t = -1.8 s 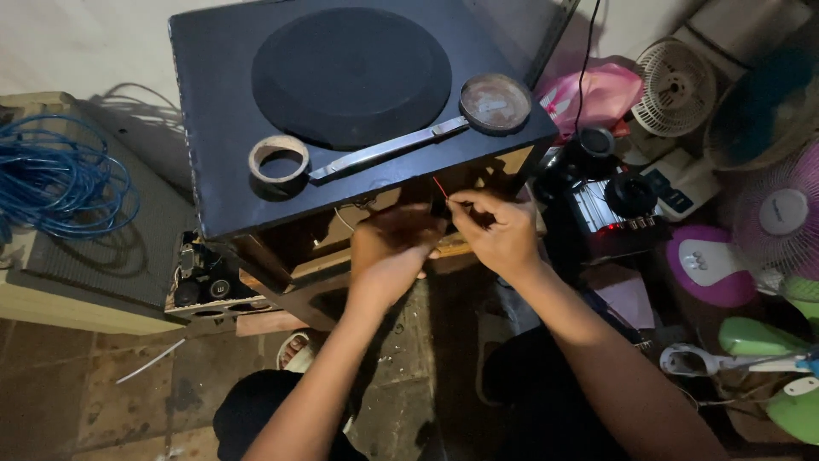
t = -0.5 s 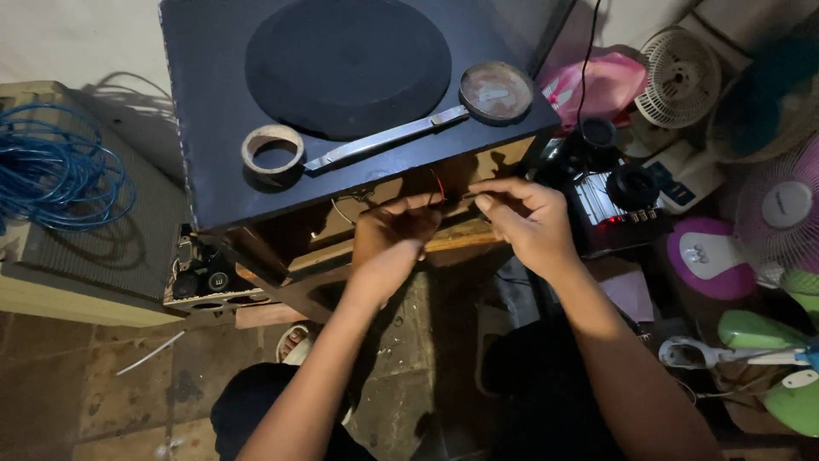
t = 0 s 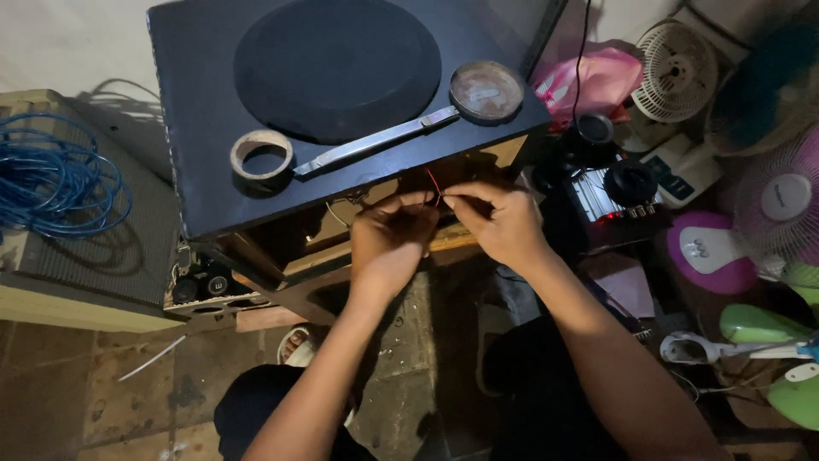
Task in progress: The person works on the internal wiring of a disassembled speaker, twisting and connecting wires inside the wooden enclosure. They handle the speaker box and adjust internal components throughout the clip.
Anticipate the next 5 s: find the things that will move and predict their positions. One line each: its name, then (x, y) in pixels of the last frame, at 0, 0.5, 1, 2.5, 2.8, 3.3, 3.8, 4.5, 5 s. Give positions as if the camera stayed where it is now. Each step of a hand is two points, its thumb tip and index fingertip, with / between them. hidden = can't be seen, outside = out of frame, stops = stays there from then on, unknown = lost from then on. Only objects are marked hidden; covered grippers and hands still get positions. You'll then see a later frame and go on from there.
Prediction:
left hand: (431, 212)/(433, 196) (438, 206)/(444, 205) (440, 204)/(437, 196) (435, 202)/(439, 201) (434, 204)/(440, 202) (430, 202)/(435, 204) (428, 205)/(433, 209) (432, 195)/(437, 208) (428, 195)/(427, 200)
right hand: (456, 202)/(449, 195) (447, 201)/(444, 195) (463, 212)/(444, 197) (455, 195)/(444, 167) (451, 188)/(445, 169) (454, 177)/(443, 172) (434, 183)/(422, 178) (440, 186)/(453, 177) (441, 189)/(446, 184)

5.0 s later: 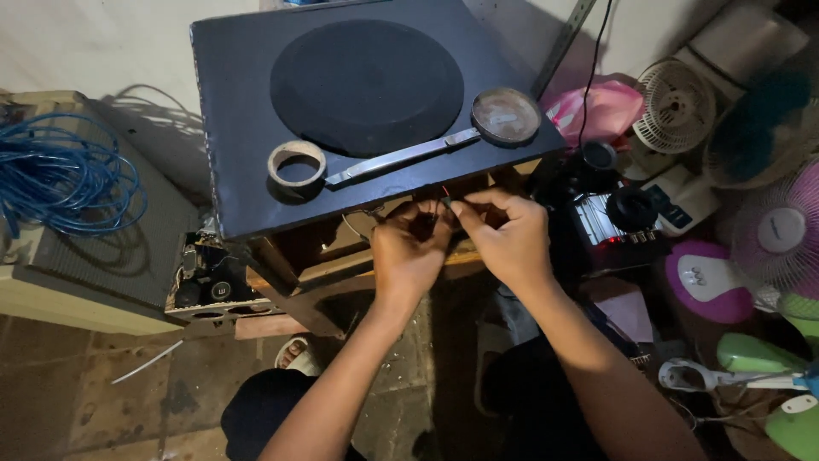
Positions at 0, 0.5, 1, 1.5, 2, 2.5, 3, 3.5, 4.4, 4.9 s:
left hand: (447, 210)/(445, 215) (448, 211)/(448, 215) (450, 211)/(450, 214) (449, 207)/(447, 218) (455, 215)/(451, 223) (462, 202)/(452, 198) (443, 203)/(447, 205) (443, 202)/(447, 201) (442, 219)/(452, 195) (456, 213)/(453, 203)

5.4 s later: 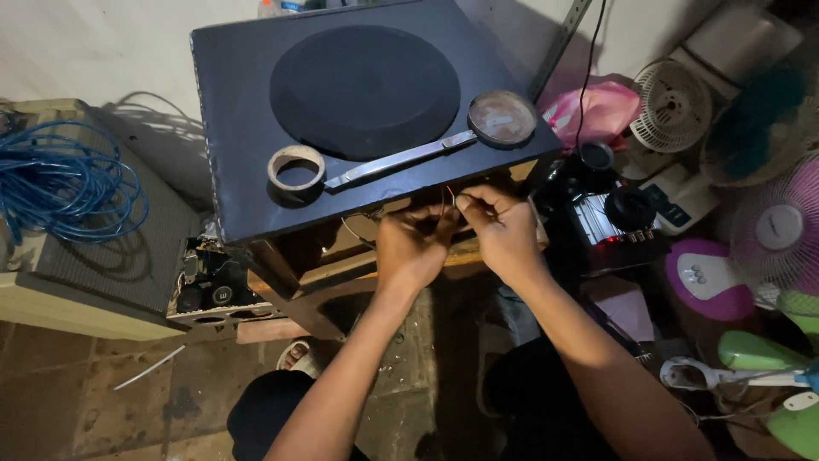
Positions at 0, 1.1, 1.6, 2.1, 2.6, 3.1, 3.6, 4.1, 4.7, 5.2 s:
thin red and black speaker wires: (450, 197) (448, 196) (454, 193) (454, 194) (451, 192) (448, 197) (458, 213) stops
left hand: (455, 210)/(464, 213) (454, 210)/(463, 220) (453, 206)/(449, 196) (442, 210)/(446, 200) (429, 216)/(432, 209) (427, 212)/(432, 201) (377, 213)/(381, 231) (366, 273)/(380, 259) (404, 351)/(390, 349) (422, 362)/(405, 356)

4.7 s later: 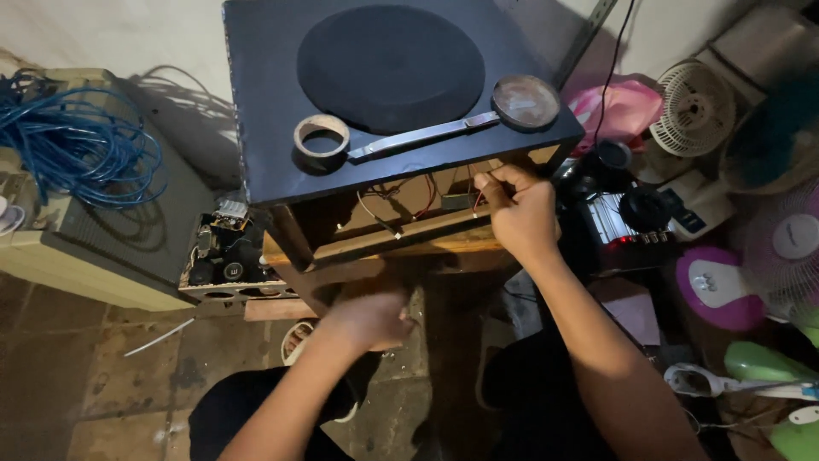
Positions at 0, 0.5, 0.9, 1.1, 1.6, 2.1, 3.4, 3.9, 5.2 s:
thin red and black speaker wires: (477, 199) (473, 194) (473, 194) (474, 194) (475, 189) (475, 190) (470, 178) (466, 191) (460, 180)
left hand: (412, 330)/(398, 328) (429, 343)/(412, 337) (436, 302)/(422, 303) (435, 246)/(429, 247) (440, 177)/(422, 163) (458, 194)/(456, 194) (463, 191)/(464, 184) (462, 194)/(469, 184) (456, 199)/(466, 190)
right hand: (481, 176)/(478, 187) (476, 172)/(477, 179) (481, 175)/(476, 180) (483, 173)/(477, 179) (485, 173)/(478, 178) (479, 172)/(477, 170) (459, 204)/(469, 189) (476, 180)/(461, 168) (466, 190)/(459, 188)

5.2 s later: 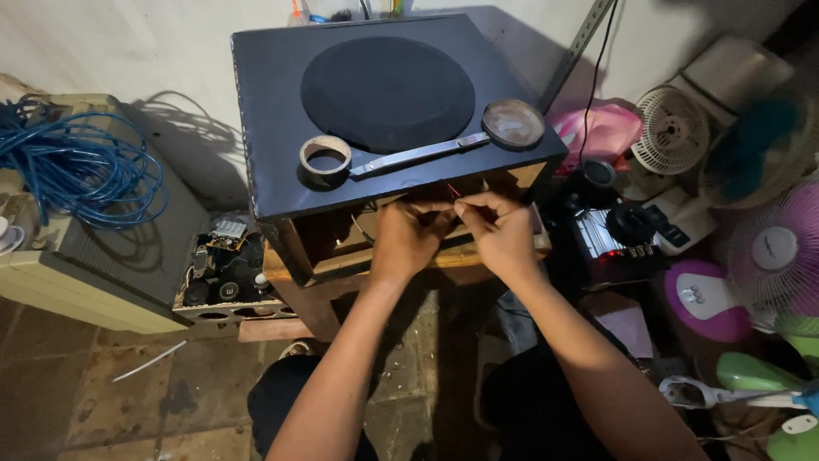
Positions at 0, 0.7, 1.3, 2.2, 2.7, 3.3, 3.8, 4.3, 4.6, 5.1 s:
thin red and black speaker wires: (454, 196) (453, 194) (456, 197) (453, 200) (454, 214) (459, 221) stops
right hand: (460, 206)/(454, 204) (464, 206)/(458, 205) (459, 206)/(456, 204) (459, 214)/(460, 210) (462, 218)/(469, 213) (453, 203)/(449, 204) (465, 201)/(467, 196) (463, 217)/(463, 206) (455, 204)/(452, 200) (453, 202)/(450, 200)

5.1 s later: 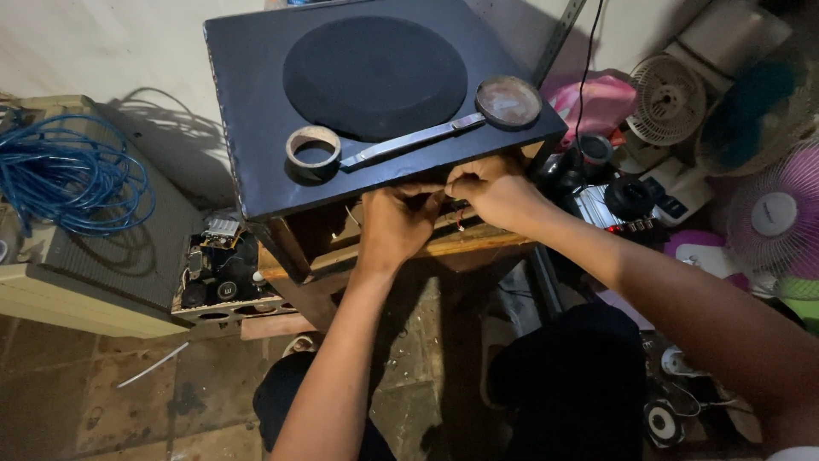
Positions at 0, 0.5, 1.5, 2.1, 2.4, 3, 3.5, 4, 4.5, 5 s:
right hand: (450, 189)/(447, 187) (460, 192)/(454, 181) (433, 186)/(454, 204) (455, 202)/(454, 191) (448, 192)/(471, 193) (439, 180)/(451, 187) (454, 200)/(451, 196) (451, 201)/(449, 194) (445, 184)/(439, 180) (454, 194)/(467, 198)

